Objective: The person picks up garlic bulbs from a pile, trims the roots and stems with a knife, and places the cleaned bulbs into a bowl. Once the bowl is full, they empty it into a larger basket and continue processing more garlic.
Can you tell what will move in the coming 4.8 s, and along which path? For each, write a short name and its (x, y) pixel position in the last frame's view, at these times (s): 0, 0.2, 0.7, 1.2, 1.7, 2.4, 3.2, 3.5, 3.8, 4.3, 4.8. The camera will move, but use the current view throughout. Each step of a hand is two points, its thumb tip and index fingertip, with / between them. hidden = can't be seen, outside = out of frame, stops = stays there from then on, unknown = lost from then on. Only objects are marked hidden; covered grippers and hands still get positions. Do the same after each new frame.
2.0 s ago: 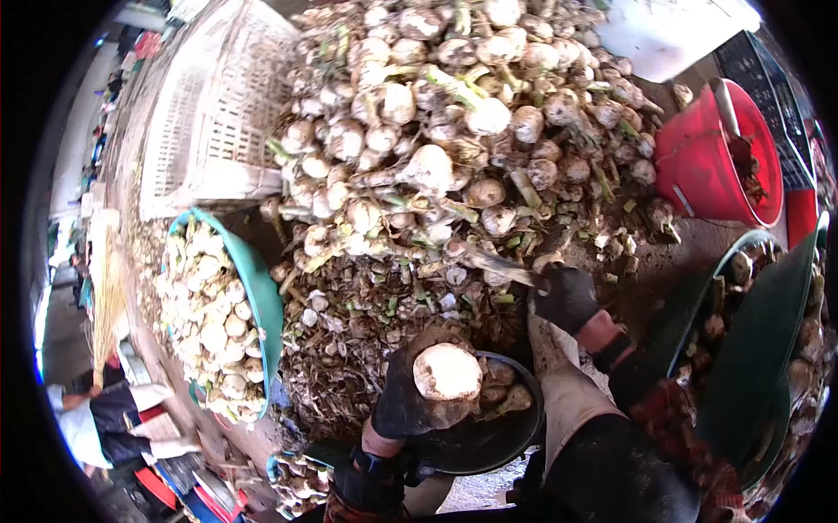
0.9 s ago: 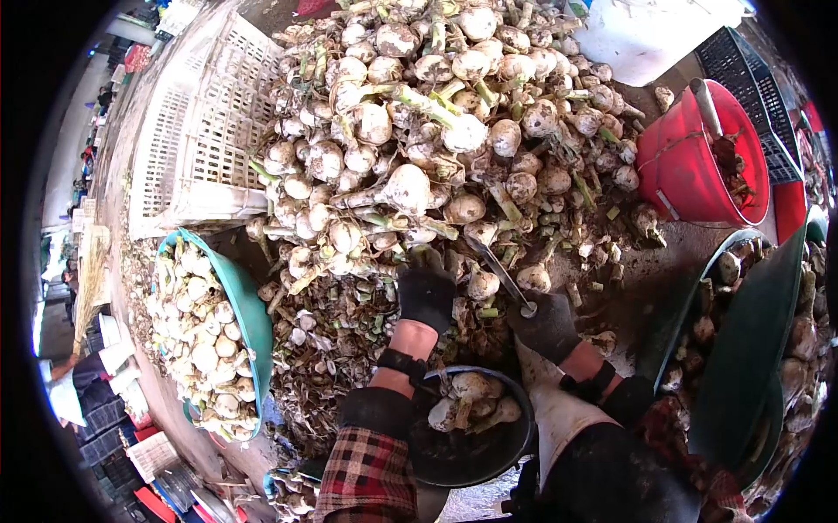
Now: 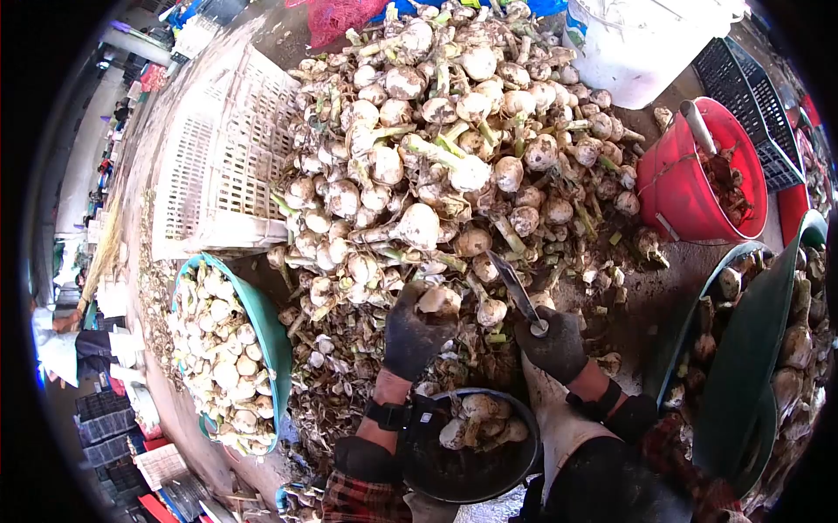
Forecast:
cleaver knife: (515, 288) (466, 336) (447, 377) (501, 300) (491, 307) (468, 296) (445, 385) (458, 386) (506, 307) (501, 312) (442, 380)
garlic bulb: (439, 303) (435, 324) (455, 342) (413, 332) (445, 347) hidden hidden hidden hidden hidden hidden
garlic bulb: (491, 311) (491, 311) (491, 311) (491, 311) hidden hidden (457, 344) (462, 356) (447, 357) (449, 362) (442, 348)
left hand: (459, 321)/(436, 287) (457, 352)/(419, 307) (459, 394)/(453, 368) (433, 347)/(410, 323) (449, 351)/(455, 330) (502, 359)/(480, 322) (472, 398)/(459, 365) (481, 395)/(464, 355) (471, 373)/(444, 335) (454, 376)/(451, 335) (457, 379)/(441, 347)
right hand: (520, 328)/(530, 328) (495, 352)/(506, 339) (489, 365)/(503, 352) (517, 329)/(525, 325) (496, 337)/(504, 335) (479, 345)/(495, 332) (490, 386)/(501, 358) (493, 385)/(504, 353) (522, 338)/(533, 331) (513, 341)/(521, 338) (489, 379)/(498, 359)

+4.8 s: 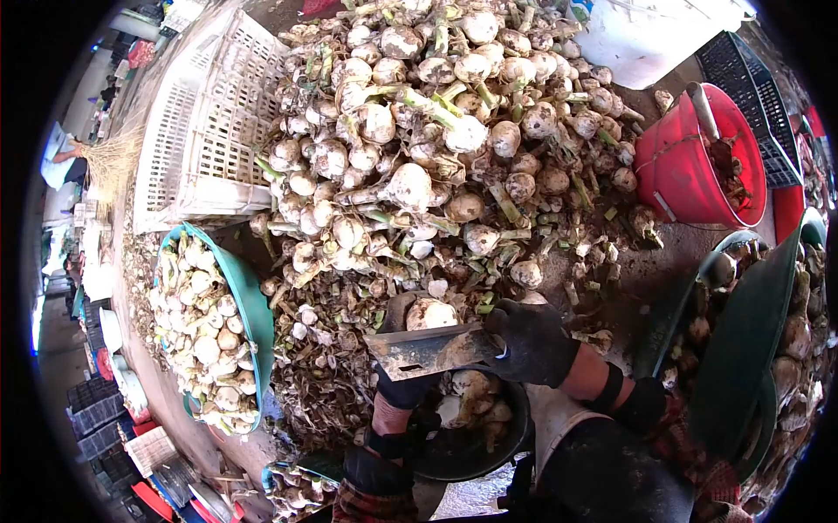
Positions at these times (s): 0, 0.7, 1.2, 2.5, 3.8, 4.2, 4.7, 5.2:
cleaver knife: (432, 352) (513, 250) (503, 242) (493, 286) (432, 349) (470, 292) (461, 295) (463, 271)
garlic bulb: (431, 318) (455, 414) hidden hidden hidden hidden hidden hidden
garlic bulb: (526, 273) (495, 291) (468, 306) (427, 321) hidden hidden hidden hidden
garlic bulb: (479, 241) (479, 241) (479, 241) (479, 241) (439, 315) (458, 355) (446, 344) (421, 322)
left hand: (446, 351)/(430, 317) (469, 433)/(470, 388) (493, 330)/(458, 274) (429, 326)/(426, 302) (460, 355)/(447, 327) (479, 367)/(453, 325) (471, 355)/(445, 317) (421, 327)/(428, 307)
right hand: (481, 352)/(491, 330) (524, 287)/(544, 267) (493, 312)/(500, 299) (495, 315)/(505, 311) (479, 344)/(494, 326) (503, 316)/(510, 302) (501, 323)/(506, 307) (479, 316)/(486, 307)

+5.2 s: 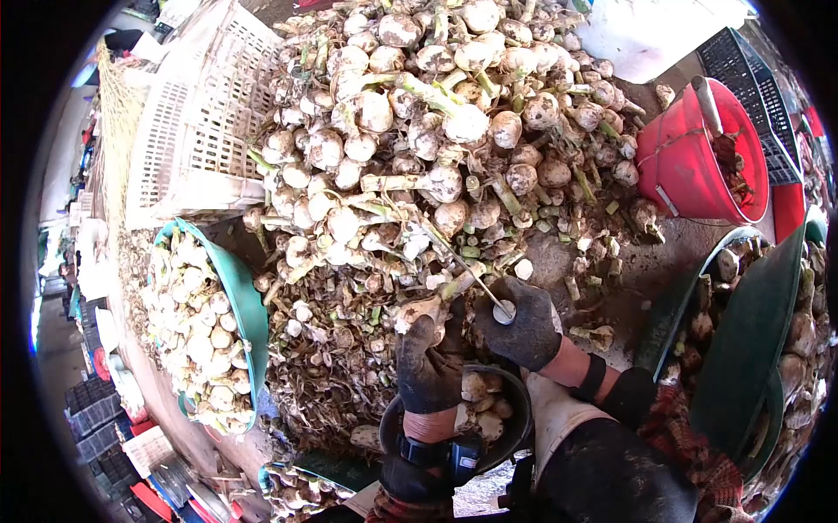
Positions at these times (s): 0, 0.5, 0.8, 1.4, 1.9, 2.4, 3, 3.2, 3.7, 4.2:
cleaver knife: (463, 265) (469, 298) (472, 293) (420, 332) (452, 348) (459, 267) (333, 202) (428, 212) (754, 154) (453, 293)
garlic bulb: (419, 318) (511, 429) stops
garlic bulb: (343, 224) (343, 224) (342, 223) (423, 294) (439, 320) (347, 331) (325, 365) (331, 357) (364, 345) (376, 352)
small garlic bulb: hidden hidden hidden hidden hidden hidden hidden (423, 224) (729, 143) hidden
left hand: (420, 324)/(427, 303) (368, 272)/(374, 270) (332, 216)/(354, 226) (445, 326)/(406, 285) (460, 359)/(437, 317) (371, 340)/(346, 312) (342, 369)/(333, 347) (348, 364)/(342, 341) (375, 354)/(371, 319) (381, 366)/(392, 322)
right hand: (480, 313)/(487, 302) (488, 326)/(493, 318) (492, 320)/(498, 313) (472, 333)/(489, 313) (486, 336)/(493, 312) (477, 298)/(481, 285) (372, 227)/(384, 216) (429, 232)/(440, 224) (708, 193)/(716, 194) (480, 317)/(486, 312)

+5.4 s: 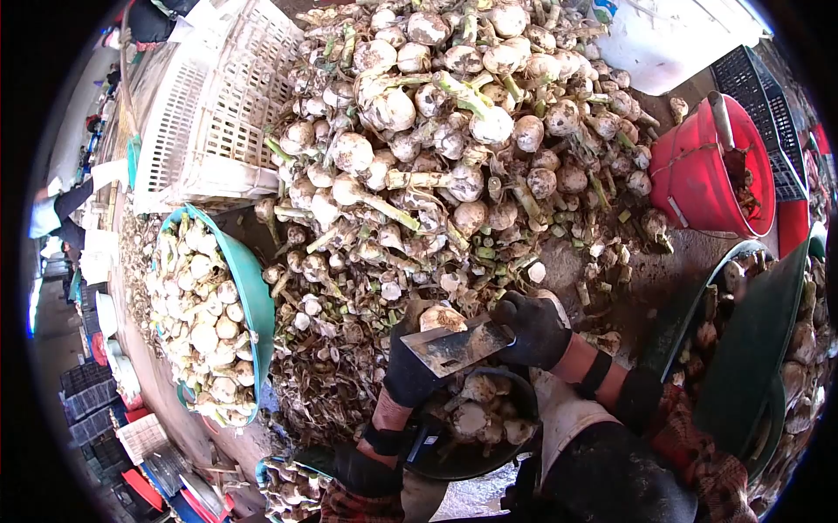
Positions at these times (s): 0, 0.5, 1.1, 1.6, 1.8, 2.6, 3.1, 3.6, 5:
cleaver knife: (457, 348) (492, 271) (477, 297) (467, 318) (454, 312) (488, 282) (474, 273) (472, 312) (526, 247)
garlic bulb: (441, 320) (377, 312) (434, 369) hidden hidden hidden hidden hidden hidden
garlic bulb: (314, 267) (314, 267) (314, 267) (316, 266) (335, 284) (455, 351) (410, 307) (431, 357) hidden
left hand: (462, 360)/(442, 316) (397, 322)/(379, 296) (414, 378)/(454, 338) (327, 262)/(301, 268) (355, 291)/(322, 273) (472, 370)/(447, 320) (426, 317)/(413, 288) (408, 388)/(438, 339) (503, 327)/(492, 288)
right hand: (486, 347)/(497, 321) (509, 308)/(521, 308) (495, 330)/(501, 323) (488, 340)/(494, 329) (484, 336)/(491, 321) (518, 308)/(526, 293) (494, 312)/(506, 312) (493, 341)/(498, 323) (498, 320)/(504, 299)

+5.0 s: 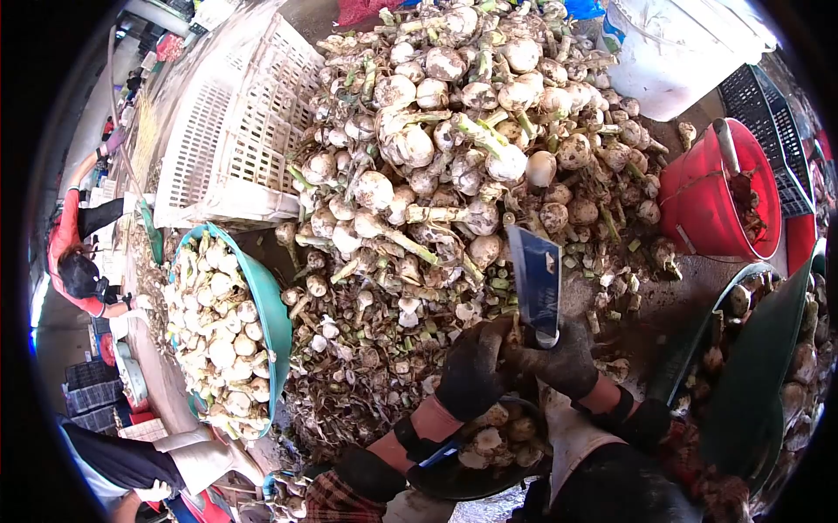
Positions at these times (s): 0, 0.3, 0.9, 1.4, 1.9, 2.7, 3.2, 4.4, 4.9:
cleaver knife: (537, 281) (729, 197) (598, 254) (486, 356) (533, 298) (514, 325) (547, 288) (536, 309) (527, 297)
small garlic bulb: (511, 343) (667, 222) hidden hidden hidden hidden hidden hidden hidden
garlic bulb: (482, 217) (482, 217) (479, 266) (479, 317) (481, 344) (503, 442) (538, 418) stops
garlic bulb: hidden hidden hidden (494, 263) (494, 263) (494, 263) (488, 247) (488, 350) (460, 331)
left hand: (514, 356)/(504, 319) (510, 282)/(509, 243) (501, 284)/(473, 241) (474, 343)/(473, 311) (514, 372)/(483, 315) (496, 460)/(513, 399) (499, 272)/(509, 250) (520, 378)/(494, 321) (464, 339)/(465, 310)
right hand: (510, 350)/(515, 330) (664, 236)/(673, 227) (593, 290)/(601, 280) (529, 365)/(542, 334) (560, 318)/(570, 315) (529, 346)/(536, 342) (550, 326)/(556, 324) (562, 333)/(571, 323) (528, 333)/(535, 333)

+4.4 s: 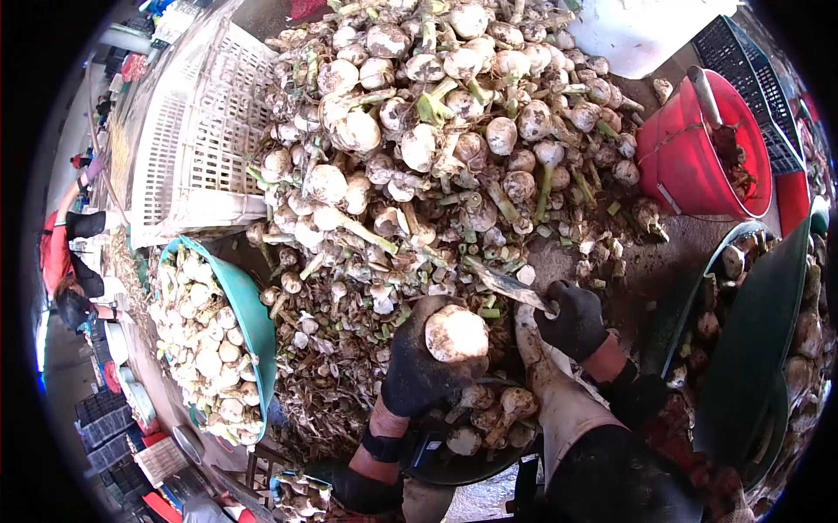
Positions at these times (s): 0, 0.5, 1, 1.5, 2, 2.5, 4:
cleaver knife: (508, 285) (494, 274) (480, 307) (488, 302) (438, 345) (455, 363) (473, 303)
garlic bulb: (456, 335) (427, 316) (480, 414) stops
garlic bulb: (325, 184) (325, 184) (325, 184) (326, 190) (416, 316) (442, 338) hidden
left hand: (488, 364)/(455, 304) (423, 327)/(426, 295) (459, 423)/(480, 356) (350, 196)/(302, 191) (434, 344)/(412, 309) (455, 371)/(451, 335) (343, 237)/(316, 226)
right hand: (538, 308)/(548, 298) (499, 312)/(507, 312) (506, 332)/(510, 316) (504, 322)/(512, 318) (482, 353)/(495, 326) (495, 351)/(498, 324) (486, 328)/(496, 318)

